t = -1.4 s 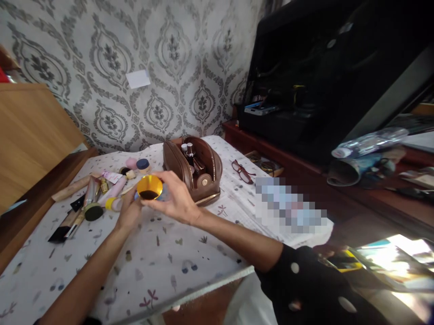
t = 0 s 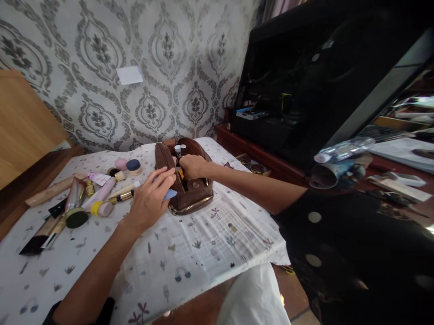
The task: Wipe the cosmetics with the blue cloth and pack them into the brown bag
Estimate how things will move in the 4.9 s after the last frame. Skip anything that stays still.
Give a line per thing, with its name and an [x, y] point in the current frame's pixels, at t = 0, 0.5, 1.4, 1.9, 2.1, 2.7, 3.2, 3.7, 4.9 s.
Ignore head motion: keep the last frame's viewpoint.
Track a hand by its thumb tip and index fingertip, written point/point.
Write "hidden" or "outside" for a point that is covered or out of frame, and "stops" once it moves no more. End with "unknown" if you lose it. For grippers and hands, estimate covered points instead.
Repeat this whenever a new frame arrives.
blue cloth: [170, 194] [170, 195] [169, 196] [170, 196] [170, 196] [170, 196] [150, 212] [138, 205] [113, 175]
jar with gold lid: [180, 172] [180, 178] [187, 181] stops
left hand: [168, 188]/[178, 180] [166, 189]/[178, 180] [164, 189]/[178, 179] [166, 188]/[181, 177] [165, 189]/[181, 177] [164, 192]/[182, 173] [146, 213]/[154, 204] [135, 207]/[142, 201] [114, 170]/[126, 169]
right hand: [186, 178]/[178, 170] [187, 183]/[178, 175] [193, 203]/[195, 201] [206, 207]/[190, 194] [208, 212]/[190, 195] [196, 216]/[190, 192] [191, 217]/[182, 207] [137, 227]/[131, 226] [142, 221]/[138, 224]

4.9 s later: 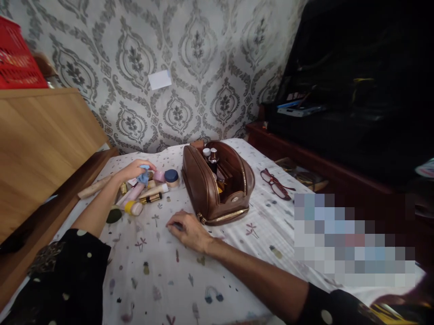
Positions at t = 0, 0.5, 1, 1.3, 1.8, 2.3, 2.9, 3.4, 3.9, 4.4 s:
blue cloth: [144, 177] [149, 178] [156, 177] [147, 178] [151, 220] [158, 220] [170, 235] [148, 218] [152, 220] [152, 220]
round pink jar: [159, 175] [159, 175] [164, 178] [162, 176] [182, 244] [182, 236] [191, 245] [185, 242] [199, 251] [196, 253]
left hand: [144, 172]/[154, 172] [154, 181]/[152, 176] [164, 180]/[155, 176] [159, 179]/[151, 171] [148, 199]/[154, 200] [168, 221]/[167, 208] [175, 234]/[181, 223] [156, 211]/[162, 204] [153, 204]/[160, 203] [163, 210]/[159, 209]
right hand: [170, 227]/[166, 230] [169, 228]/[165, 230] [169, 228]/[165, 230] [169, 225]/[164, 224] [164, 232]/[166, 205] [164, 227]/[169, 204] [171, 230]/[168, 218] [165, 230]/[169, 205] [162, 233]/[168, 205] [161, 237]/[162, 204]

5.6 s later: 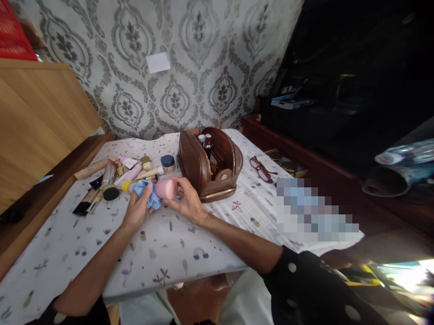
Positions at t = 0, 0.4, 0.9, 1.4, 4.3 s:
blue cloth: [146, 192] [153, 197] [204, 196] [209, 205] [208, 209]
round pink jar: [166, 189] [168, 195] [208, 141] [220, 154] hidden
left hand: [152, 184]/[152, 191] [162, 195]/[165, 186] [207, 197]/[207, 171] [209, 206]/[217, 185] [216, 208]/[219, 189]
right hand: [163, 201]/[168, 180] [161, 204]/[167, 192] [206, 144]/[209, 138] [218, 163]/[219, 153] unknown

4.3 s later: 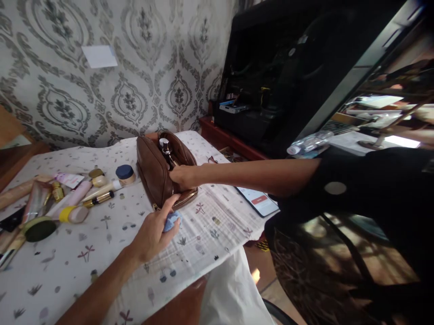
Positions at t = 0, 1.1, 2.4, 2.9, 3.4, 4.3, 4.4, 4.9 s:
blue cloth: [171, 221] [160, 206] [167, 212] stops
left hand: [178, 218]/[181, 196] [155, 208]/[171, 188] [166, 204]/[173, 190] [165, 206]/[173, 189] [165, 206]/[173, 190] [164, 206]/[174, 189] stops

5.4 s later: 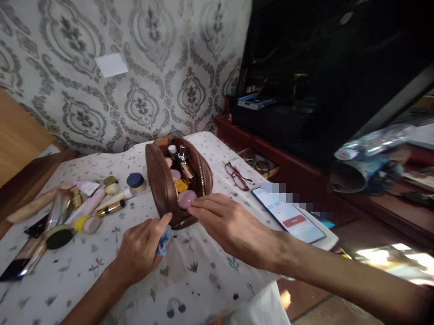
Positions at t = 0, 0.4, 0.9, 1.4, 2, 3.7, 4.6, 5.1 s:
blue cloth: [163, 240] [140, 242] [117, 230] [112, 228] [83, 214] [59, 208] hidden hidden
left hand: [163, 235]/[172, 216] [138, 239]/[145, 229] [115, 232]/[121, 224] [111, 232]/[116, 220] [85, 213]/[87, 204] [63, 210]/[69, 208] unknown
right hand: [203, 219]/[185, 217] [153, 271]/[132, 274] [127, 226]/[120, 225] [120, 239]/[116, 236] [120, 241]/[113, 243] [112, 236]/[114, 243] [110, 242]/[111, 249] [107, 248]/[110, 251]

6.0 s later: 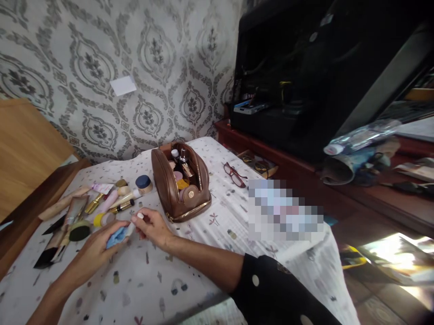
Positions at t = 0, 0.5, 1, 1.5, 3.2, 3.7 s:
blue cloth: [116, 237] [97, 241] [106, 220] [160, 204] [162, 212] [165, 216]
slim white cosmetic tube: [133, 225] [119, 228] [125, 213] [176, 153] [173, 154] [175, 161]
left hand: [126, 238]/[130, 227] [112, 224]/[110, 224] [119, 203]/[116, 203] [163, 201]/[172, 186] [160, 210]/[172, 189] [160, 215]/[175, 195]
right hand: [128, 218]/[135, 223] [126, 215]/[130, 216] [130, 207]/[127, 203] [182, 141]/[181, 139] [174, 150]/[172, 153] [191, 216]/[187, 210]

